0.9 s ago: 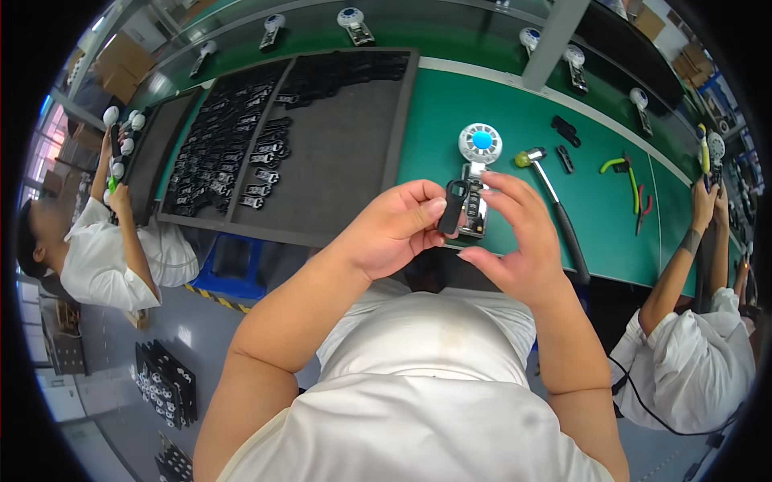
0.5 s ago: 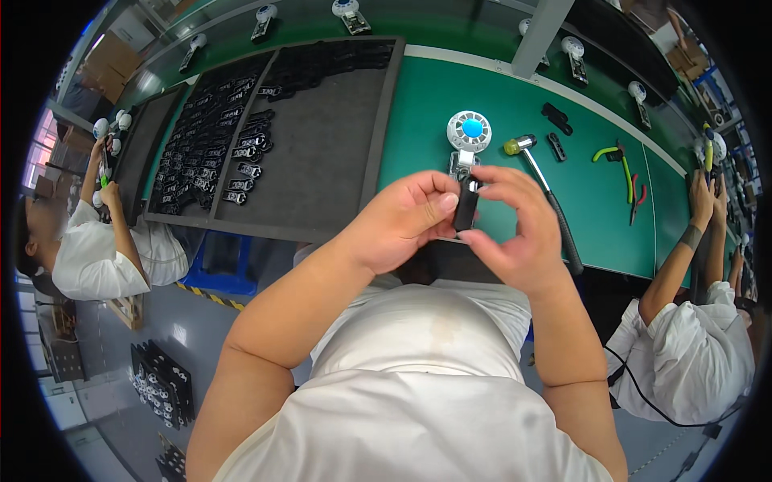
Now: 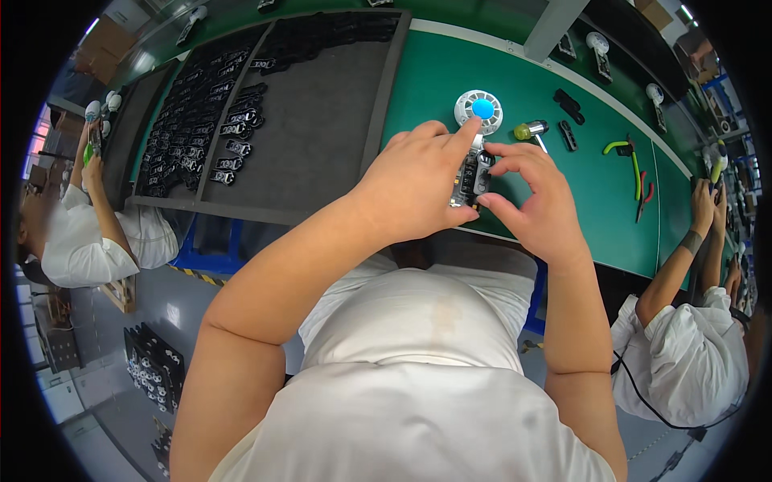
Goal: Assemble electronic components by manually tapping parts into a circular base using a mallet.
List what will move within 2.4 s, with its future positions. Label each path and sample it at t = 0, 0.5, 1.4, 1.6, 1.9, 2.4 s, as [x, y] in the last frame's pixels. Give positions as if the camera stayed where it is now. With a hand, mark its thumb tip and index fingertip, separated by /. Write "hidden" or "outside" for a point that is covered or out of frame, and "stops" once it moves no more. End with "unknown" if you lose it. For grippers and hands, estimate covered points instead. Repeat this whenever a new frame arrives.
mallet with yellow and black head: [542, 146] [542, 146] [558, 177] [520, 203] [538, 209] [512, 211]
left hand: [461, 204]/[475, 127] [459, 208]/[471, 128] [461, 245]/[479, 194] [459, 243]/[477, 193] stops
right hand: [490, 203]/[496, 179] [482, 199]/[481, 172] [565, 204]/[567, 181] [537, 226]/[526, 193] [529, 243]/[525, 195] [530, 240]/[520, 200]

